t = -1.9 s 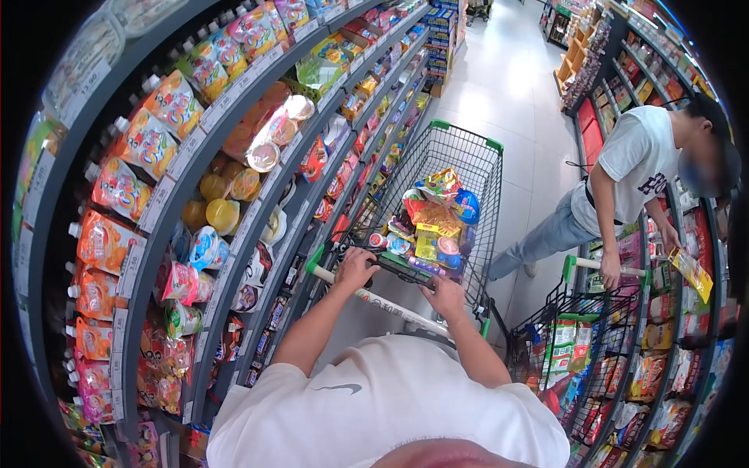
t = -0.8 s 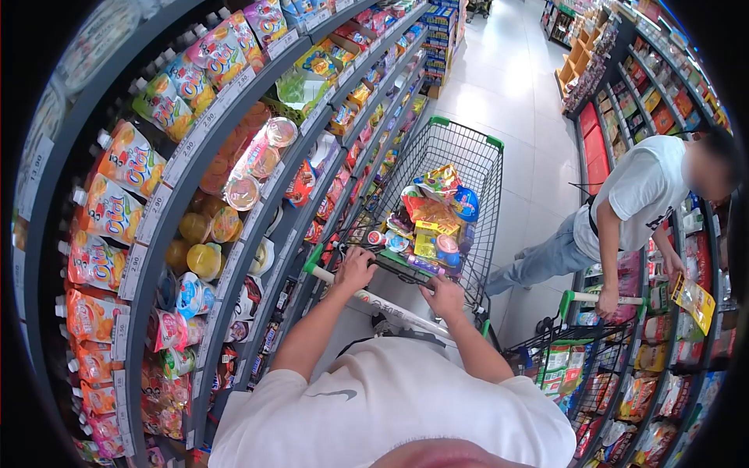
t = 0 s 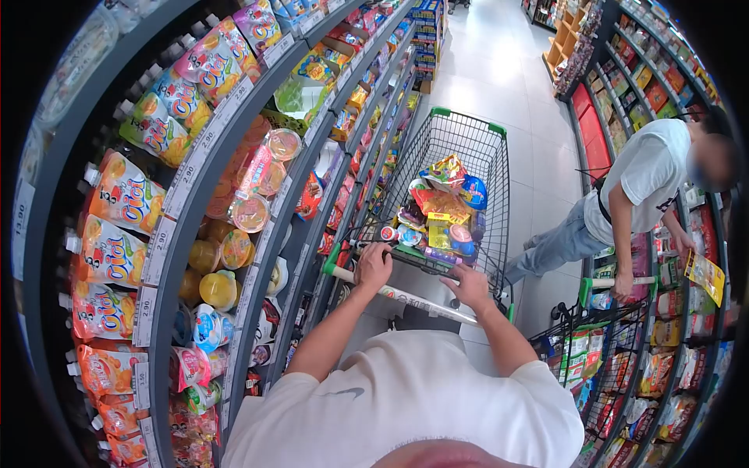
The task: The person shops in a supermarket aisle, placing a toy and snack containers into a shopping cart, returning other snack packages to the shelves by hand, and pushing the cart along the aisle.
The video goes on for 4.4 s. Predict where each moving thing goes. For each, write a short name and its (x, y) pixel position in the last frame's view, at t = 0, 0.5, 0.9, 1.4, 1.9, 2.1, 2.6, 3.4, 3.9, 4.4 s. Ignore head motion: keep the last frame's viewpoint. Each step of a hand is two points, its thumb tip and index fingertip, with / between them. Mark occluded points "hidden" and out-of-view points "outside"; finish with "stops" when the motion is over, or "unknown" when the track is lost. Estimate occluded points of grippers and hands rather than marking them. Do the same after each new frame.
blue and white jelly cup: (408, 236) (408, 236) (408, 236) (408, 236) (408, 236) (408, 236) (409, 248) (422, 233) (430, 222) (416, 246)
left hand: (388, 255)/(387, 250) (387, 246)/(387, 242) (387, 239)/(386, 235) (391, 235)/(390, 234) (391, 235)/(390, 234) (389, 234)/(389, 232) (388, 233)/(388, 230) (387, 237)/(387, 237) (390, 235)/(390, 234) (395, 246)/(389, 237)
right hand: (442, 280)/(451, 276) (452, 258)/(455, 260) (449, 244)/(452, 242) (434, 233)/(437, 227) (415, 227)/(414, 221) (410, 233)/(409, 223) (412, 224)/(414, 217) (412, 218)/(413, 212) (426, 203)/(431, 203) (417, 227)/(415, 229)

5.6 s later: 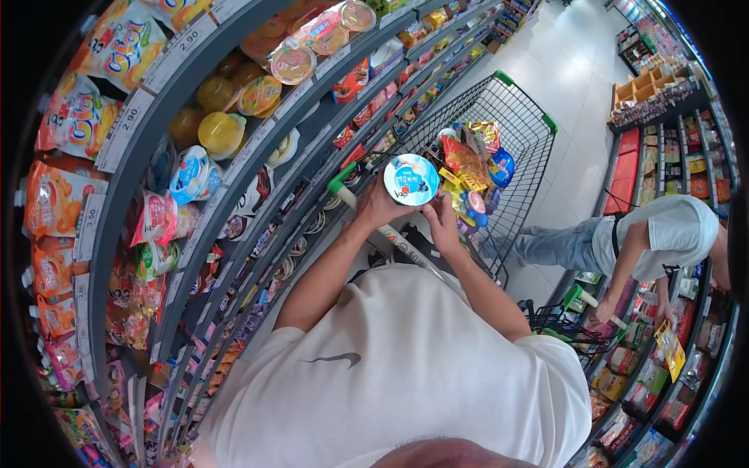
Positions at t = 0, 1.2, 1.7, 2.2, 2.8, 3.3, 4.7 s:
blue and white jelly cup: (411, 180) (373, 191) (353, 210) (351, 217) (354, 221) (352, 220) (182, 172)
left hand: (420, 207)/(397, 164) (335, 190)/(378, 171) (299, 211)/(368, 184) (299, 213)/(368, 190) (311, 244)/(370, 192) (342, 267)/(347, 203) (213, 163)/(160, 201)
right hand: (424, 205)/(429, 195) (410, 230)/(410, 218) stops

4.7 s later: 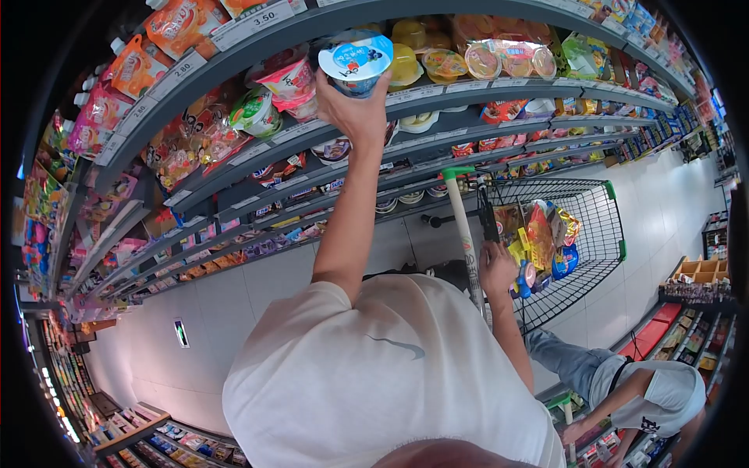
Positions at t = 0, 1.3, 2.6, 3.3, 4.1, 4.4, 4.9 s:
wire shopping cart with green trim: (544, 243) (544, 243) (552, 244) (556, 240) (567, 240) (571, 236) (580, 226)
left hand: (390, 78)/(322, 67) (369, 79)/(332, 78) (493, 236)/(498, 213) (494, 237)/(497, 221) (502, 235)/(506, 219) (507, 230)/(513, 214) (522, 218)/(527, 205)
right hand: (486, 251)/(487, 245) (486, 250)/(486, 245) (483, 314)/(508, 299) (495, 321)/(511, 313) (506, 318)/(522, 311) (513, 313)/(532, 305) (528, 302)/(548, 292)

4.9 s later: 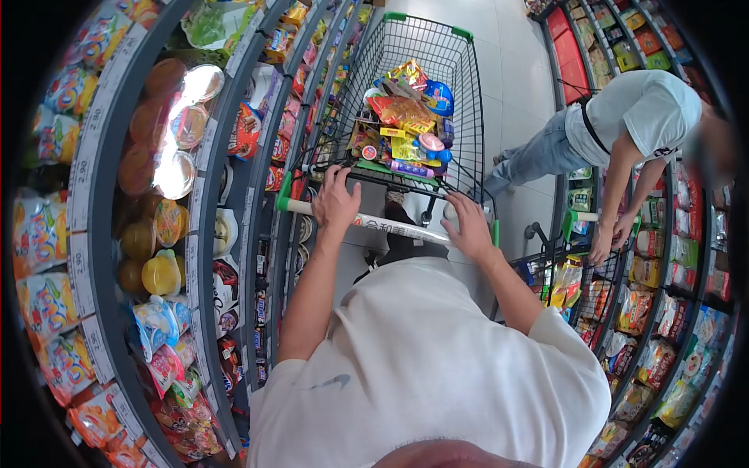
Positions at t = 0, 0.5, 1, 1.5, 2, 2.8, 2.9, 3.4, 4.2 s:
wire shopping cart with green trim: (404, 115) (405, 83) (413, 59) (413, 39) (410, 23) (403, 34) (401, 36) (405, 36) (406, 90)
left hand: (357, 186)/(347, 171) (356, 162)/(348, 143) (367, 138)/(360, 119) (365, 102)/(359, 96) (368, 90)/(362, 82) (368, 87)/(361, 79) (368, 90)/(361, 81) (363, 100)/(359, 92) (357, 165)/(353, 154)
right hand: (445, 223)/(449, 196) (442, 195)/(446, 169) (447, 157)/(451, 139) (444, 119)/(446, 115) (441, 100)/(444, 98) (442, 93)/(445, 101) (443, 98)/(445, 104) (444, 105)/(447, 113) (446, 168)/(447, 173)

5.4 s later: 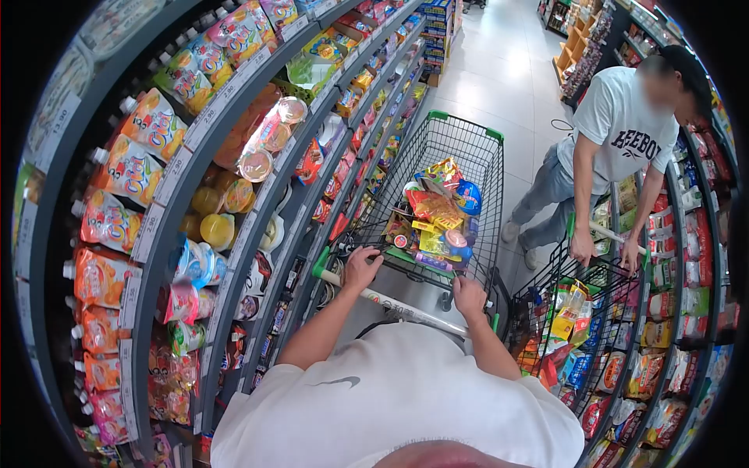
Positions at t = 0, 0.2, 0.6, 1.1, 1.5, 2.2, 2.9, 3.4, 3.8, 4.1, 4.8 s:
wire shopping cart with green trim: (437, 205) (439, 213) (437, 231) (431, 258) (417, 278) (402, 318) (379, 349) (373, 363) (369, 346) stops
white Dove chocolate pouch: (437, 187) (437, 187) (437, 187) (437, 187) (437, 187) (437, 187) (437, 187) (437, 187) (437, 187) (402, 274) (392, 284)
left hand: (381, 259)/(377, 252) (382, 269)/(377, 261) (377, 287)/(373, 281) (372, 311)/(369, 306) (368, 330)/(366, 326) (359, 366)/(358, 365) (339, 398)/(338, 394) (336, 402)/(335, 397) (337, 401)/(337, 397) (333, 401)/(333, 399) (332, 403)/(332, 401)
right hand: (456, 278)/(458, 283) (456, 284)/(457, 288) (454, 301)/(456, 303) (453, 321)/(456, 322) (447, 332)/(451, 328) (438, 361)/(445, 354) (417, 399)/(421, 392) (414, 379)/(419, 370) (404, 338)/(412, 324) (409, 296)/(412, 279) (401, 294)/(400, 286)

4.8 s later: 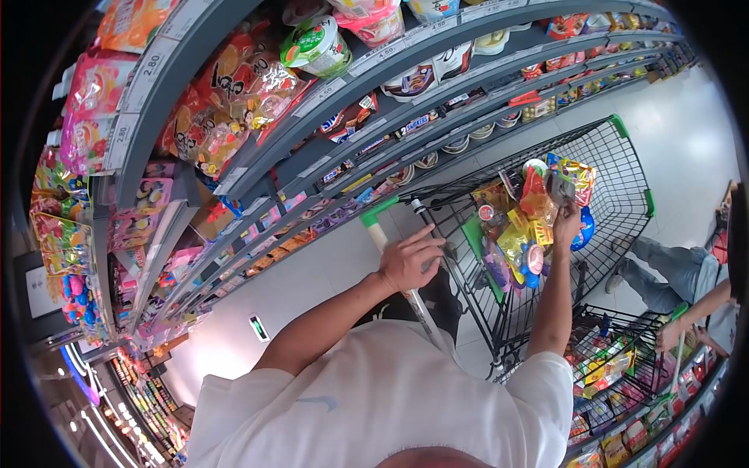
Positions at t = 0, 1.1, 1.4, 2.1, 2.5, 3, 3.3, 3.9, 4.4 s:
white Dove chocolate pouch: (562, 190) (486, 268) (498, 258) (491, 225) (472, 221) (491, 213) (517, 202) (545, 187) (560, 174)
left hand: (436, 259)/(437, 255) (471, 272)/(475, 239) (479, 268)/(485, 243) (458, 232)/(470, 227) (440, 252)/(454, 227) (451, 232)/(465, 217) (469, 226)/(479, 208) (500, 216)/(502, 198) (514, 206)/(516, 187)
right hand: (562, 206)/(565, 198) (518, 254)/(528, 245) (529, 237)/(542, 225) (533, 240)/(524, 229) (522, 227)/(513, 222) (535, 217)/(524, 213) (552, 215)/(543, 212) (584, 195)/(570, 197) (598, 182)/(583, 183)

